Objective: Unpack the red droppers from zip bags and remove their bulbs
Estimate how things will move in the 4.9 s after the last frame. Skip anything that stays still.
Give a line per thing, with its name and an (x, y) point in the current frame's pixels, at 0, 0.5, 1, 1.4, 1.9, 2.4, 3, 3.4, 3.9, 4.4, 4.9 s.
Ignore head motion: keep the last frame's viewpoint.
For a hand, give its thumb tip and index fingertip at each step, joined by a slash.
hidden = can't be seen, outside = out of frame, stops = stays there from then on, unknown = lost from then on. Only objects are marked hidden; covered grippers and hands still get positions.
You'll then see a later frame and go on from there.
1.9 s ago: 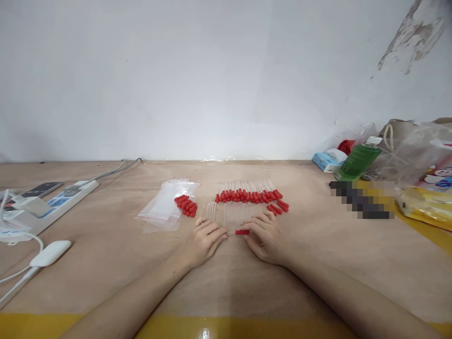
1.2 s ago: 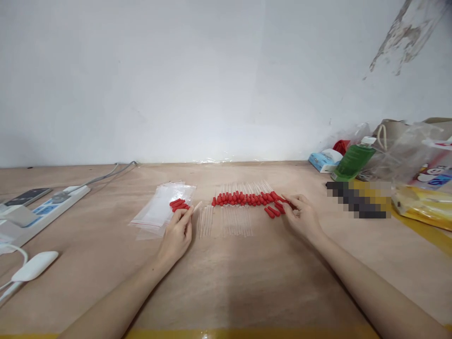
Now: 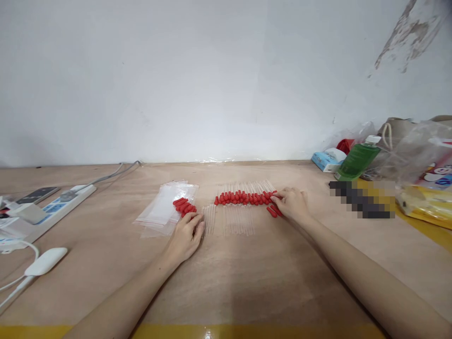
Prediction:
red rubber bulb: (275, 197) (257, 204) (237, 236) (258, 224) (281, 203) hidden hidden hidden hidden hidden hidden
clear glass dropper tube: hidden (246, 196) (226, 236) (210, 227) (197, 216) hidden hidden hidden hidden hidden hidden
red rubber bulb: hidden hidden hidden hidden hidden hidden (269, 190) (242, 233) (240, 242) (240, 244) (260, 212)
clear glass dropper tube: hidden hidden hidden hidden hidden hidden (261, 183) (226, 233) (227, 242) (225, 244) (203, 210)
left hand: (202, 222)/(206, 216) (207, 225)/(205, 205) (225, 236)/(227, 235) (207, 230)/(212, 227) (196, 220)/(203, 214) (201, 222)/(203, 213) (201, 222)/(203, 213) (216, 233)/(223, 223) (223, 241)/(226, 241) (222, 242)/(227, 244) (196, 218)/(202, 210)
right hand: (273, 196)/(272, 197) (266, 208)/(262, 205) (241, 237)/(237, 233) (259, 225)/(255, 225) (281, 203)/(281, 202) (278, 199)/(276, 199) (270, 190)/(271, 195) (249, 234)/(247, 233) (243, 243)/(241, 242) (246, 245)/(244, 247) (266, 216)/(258, 209)

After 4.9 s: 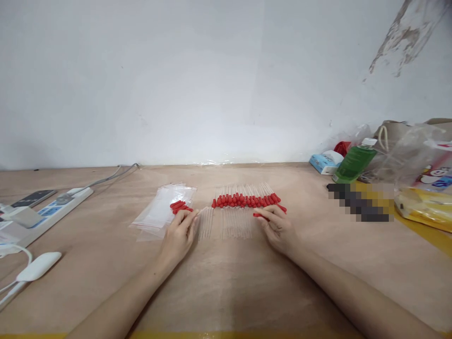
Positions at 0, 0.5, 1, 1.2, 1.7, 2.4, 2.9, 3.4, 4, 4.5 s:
red rubber bulb: (258, 215) (282, 206) hidden hidden hidden hidden hidden hidden hidden hidden
clear glass dropper tube: (201, 213) (197, 222) hidden hidden hidden hidden hidden hidden hidden hidden
red rubber bulb: hidden hidden hidden hidden (264, 197) (260, 193) (244, 238) (242, 244) (284, 202) (281, 206)
clear glass dropper tube: hidden hidden hidden hidden hidden (255, 183) (230, 240) (225, 244) (194, 217) hidden
left hand: (194, 222)/(200, 213) (201, 228)/(202, 222) (197, 240)/(202, 221) (199, 238)/(202, 223) (202, 243)/(203, 223) (202, 240)/(204, 220) (222, 245)/(229, 236) (216, 244)/(219, 244) (192, 220)/(198, 216) (202, 228)/(202, 223)
right hand: (264, 219)/(256, 212) (280, 205)/(282, 205) (273, 201)/(274, 202) (261, 203)/(259, 200) (261, 198)/(257, 199) (261, 193)/(253, 192) (248, 241)/(241, 240) (252, 240)/(245, 241) (282, 204)/(282, 200) (280, 207)/(280, 206)

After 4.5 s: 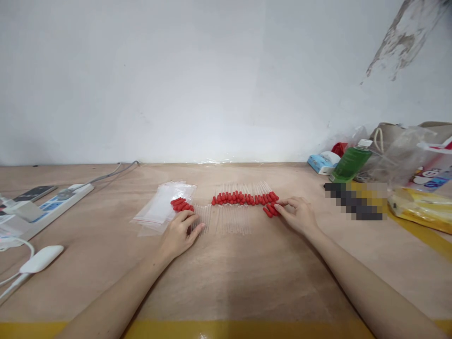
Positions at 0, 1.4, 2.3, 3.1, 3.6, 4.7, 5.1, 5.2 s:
red rubber bulb: hidden (273, 188) (238, 235) (273, 196) (281, 195) (280, 202) hidden hidden
clear glass dropper tube: hidden (264, 180) (225, 234) (206, 212) (213, 219) hidden hidden hidden
left hand: (202, 224)/(201, 220) (217, 234)/(204, 230) (218, 234)/(221, 233) (198, 220)/(206, 212) (213, 223)/(217, 221) (215, 230)/(220, 226) stops
right hand: (277, 205)/(277, 204) (275, 190)/(274, 192) (237, 238)/(236, 234) (274, 201)/(270, 196) (283, 197)/(283, 197) (283, 202)/(283, 202) (285, 192)/(287, 194) (281, 192)/(285, 194)

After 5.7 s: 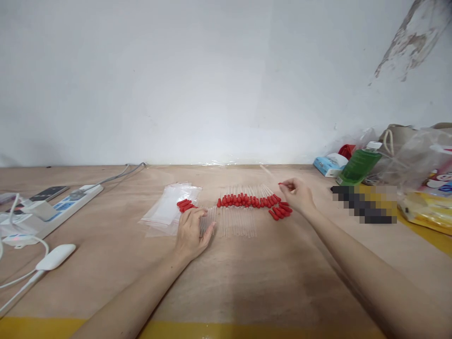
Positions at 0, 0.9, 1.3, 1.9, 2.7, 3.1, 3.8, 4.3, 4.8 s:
red rubber bulb: (282, 186) (244, 243) (279, 199) (288, 202) hidden hidden hidden hidden hidden
clear glass dropper tube: (269, 174) (232, 243) (215, 210) (218, 218) hidden hidden hidden hidden hidden
red rubber bulb: hidden hidden hidden hidden (280, 196) (277, 194) (246, 238) (242, 245) (262, 225)
clear glass dropper tube: hidden hidden hidden hidden hidden (267, 187) (233, 242) (230, 246) (220, 224)
left hand: (211, 223)/(208, 214) (220, 241)/(224, 242) (207, 220)/(215, 211) (224, 233)/(225, 220) (214, 233)/(217, 231) (214, 234)/(218, 233) (228, 245)/(231, 241) (225, 246)/(226, 246) (213, 230)/(217, 228)
right hand: (280, 189)/(279, 189) (254, 239)/(250, 241) (283, 205)/(278, 198) (292, 202)/(291, 201) (277, 194)/(280, 199) (274, 191)/(279, 196) (245, 241)/(245, 239) (248, 245)/(248, 248) (264, 229)/(264, 231)

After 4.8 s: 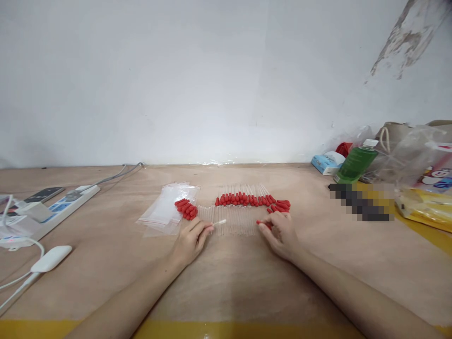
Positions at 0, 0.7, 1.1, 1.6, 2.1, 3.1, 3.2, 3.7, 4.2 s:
red rubber bulb: (260, 223) (282, 191) (285, 198) hidden hidden hidden hidden hidden hidden
red rubber bulb: hidden hidden hidden hidden hidden (263, 199) (255, 220) (241, 243) (261, 227)
clear glass dropper tube: hidden hidden hidden hidden hidden (255, 191) (242, 218) (230, 243) (212, 226)
left hand: (211, 229)/(215, 227) (220, 226)/(222, 219) (219, 231)/(221, 220) (218, 229)/(220, 221) (218, 230)/(220, 222) (217, 229)/(216, 209) (219, 231)/(219, 211) (226, 243)/(228, 242) (208, 231)/(213, 228)
right hand: (262, 227)/(263, 229) (284, 190)/(286, 191) (284, 196)/(284, 196) (284, 194)/(281, 194) (284, 192)/(280, 195) (264, 199)/(264, 200) (256, 220)/(257, 220) (243, 243)/(242, 241) (261, 229)/(260, 230)

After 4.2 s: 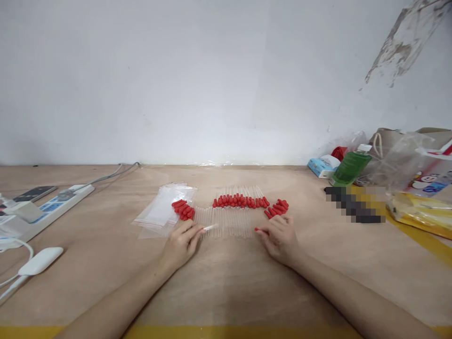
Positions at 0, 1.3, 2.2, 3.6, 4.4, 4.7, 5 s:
red rubber bulb: (258, 229) (282, 202) hidden hidden hidden hidden hidden
clear glass dropper tube: (209, 228) (199, 221) hidden hidden hidden hidden hidden
red rubber bulb: hidden hidden (266, 189) (255, 228) (282, 200) stops
clear glass dropper tube: hidden hidden (260, 178) (214, 230) (202, 219) hidden hidden
left hand: (205, 233)/(210, 230) (204, 230)/(204, 216) (201, 236)/(207, 216) (204, 234)/(211, 229) (204, 228)/(206, 225) stops
right hand: (258, 231)/(256, 232) (293, 195)/(290, 198) (264, 186)/(268, 194) (259, 229)/(255, 229) (286, 200)/(286, 200) (286, 200)/(285, 199) (276, 199)/(278, 201)

